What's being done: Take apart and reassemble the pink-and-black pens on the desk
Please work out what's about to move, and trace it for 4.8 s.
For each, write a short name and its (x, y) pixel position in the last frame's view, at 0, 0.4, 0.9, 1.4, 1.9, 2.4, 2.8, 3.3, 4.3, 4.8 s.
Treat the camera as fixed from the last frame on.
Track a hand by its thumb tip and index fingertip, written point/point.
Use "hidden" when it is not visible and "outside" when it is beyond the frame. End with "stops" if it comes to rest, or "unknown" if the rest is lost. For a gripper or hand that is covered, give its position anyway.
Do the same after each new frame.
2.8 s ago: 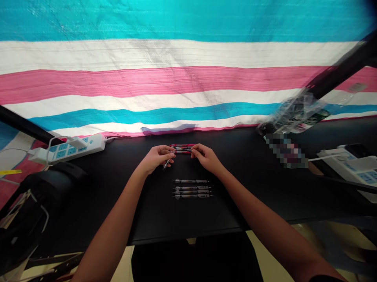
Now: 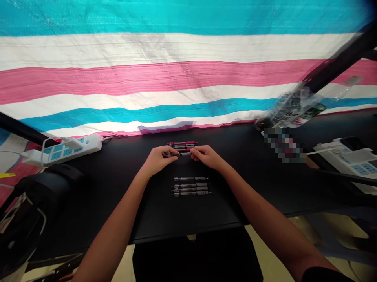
black-and-clear click pen: (178, 154) (179, 156) (173, 148) (172, 150) stops
left hand: (178, 157)/(179, 154) (180, 157)/(180, 156) (155, 137)/(169, 141) (156, 143)/(160, 147) (156, 144)/(158, 147) (153, 143)/(158, 148) (152, 142)/(159, 146) (154, 143)/(160, 139) (152, 143)/(158, 146) (156, 145)/(158, 147)
right hand: (189, 150)/(192, 159) (190, 151)/(193, 160) (189, 147)/(188, 153) (184, 154)/(184, 155) stops

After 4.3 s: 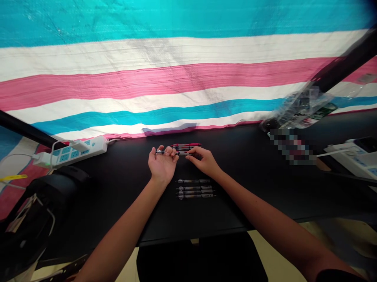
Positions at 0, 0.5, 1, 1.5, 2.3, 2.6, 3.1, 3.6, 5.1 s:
black-and-clear click pen: (173, 153) (174, 153) (173, 152) (173, 152) (180, 147) (184, 149) (187, 153) stops
black-and-clear click pen: (194, 181) (194, 181) (194, 181) (194, 181) (194, 181) (194, 181) (194, 181) (194, 181) (187, 159)
left hand: (156, 146)/(162, 149) (160, 147)/(162, 149) (158, 146)/(163, 149) (157, 147)/(162, 149) (162, 138)/(167, 142) (171, 149)/(171, 148) (174, 155)/(176, 154) (172, 156)/(174, 154) (182, 161)/(184, 162)
right hand: (186, 157)/(188, 156) (186, 156)/(188, 156) (187, 156)/(189, 157) (186, 157)/(189, 157) (193, 150)/(194, 150) (194, 150)/(194, 150) (199, 154)/(198, 154) (199, 155)/(201, 156) (190, 162)/(190, 158)

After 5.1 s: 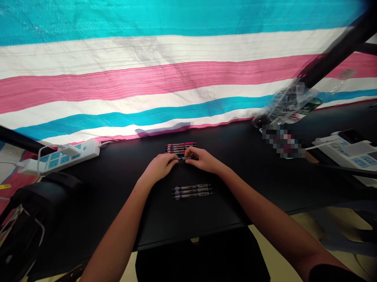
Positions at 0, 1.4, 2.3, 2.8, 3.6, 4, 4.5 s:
black-and-clear click pen: (181, 159) (180, 157) (174, 156) stops
right hand: (185, 162)/(185, 157) (184, 158)/(185, 156) (194, 145)/(196, 145) (201, 168)/(201, 168) (190, 152)/(188, 153) (189, 151)/(186, 150) (188, 153)/(188, 153)

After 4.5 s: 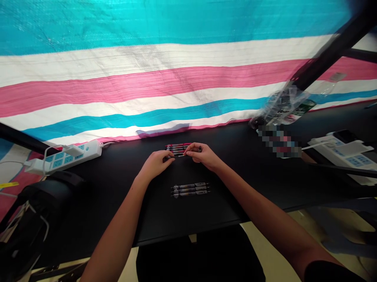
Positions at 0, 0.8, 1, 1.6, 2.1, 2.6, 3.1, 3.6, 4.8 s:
right hand: (186, 153)/(187, 152) (187, 152)/(185, 152) (187, 152)/(185, 151) (188, 151)/(187, 151) (187, 152)/(185, 152) (187, 151)/(186, 151) (187, 152)/(185, 152) (187, 153)/(185, 152) (194, 140)/(190, 150)

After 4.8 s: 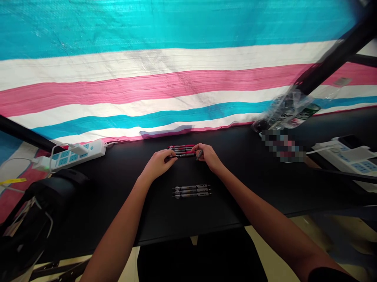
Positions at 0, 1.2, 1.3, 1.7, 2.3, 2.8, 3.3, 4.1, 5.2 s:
left hand: (176, 158)/(175, 159) (175, 158)/(175, 158) (176, 159)/(176, 158) (177, 160)/(176, 161) (174, 156)/(176, 156) (168, 150)/(171, 143) (173, 150)/(172, 145) (175, 151)/(175, 147) (174, 156)/(178, 152)
right hand: (197, 142)/(192, 151) (189, 155)/(189, 153) (188, 156)/(188, 154) (185, 159)/(185, 157) (185, 160)/(186, 157) (186, 155)/(189, 155) (187, 155)/(189, 154) (189, 152)/(189, 155) (190, 154)/(189, 152)

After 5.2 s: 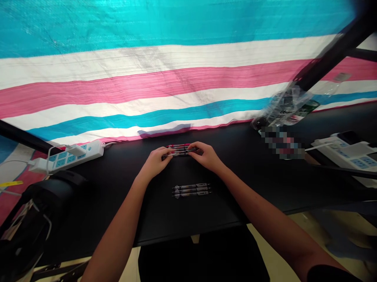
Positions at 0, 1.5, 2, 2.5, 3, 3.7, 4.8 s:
black-and-clear click pen: (178, 154) (180, 156) (178, 151) (169, 153) (156, 150) stops
left hand: (173, 156)/(177, 151) (175, 158)/(178, 156) (174, 152)/(172, 147) (154, 142)/(161, 152) (141, 144)/(149, 152) stops
right hand: (189, 153)/(188, 151) (191, 152)/(193, 158) (191, 150)/(194, 154) (182, 159)/(186, 159) (190, 152)/(190, 151) (189, 154)/(189, 155) (192, 149)/(190, 147)

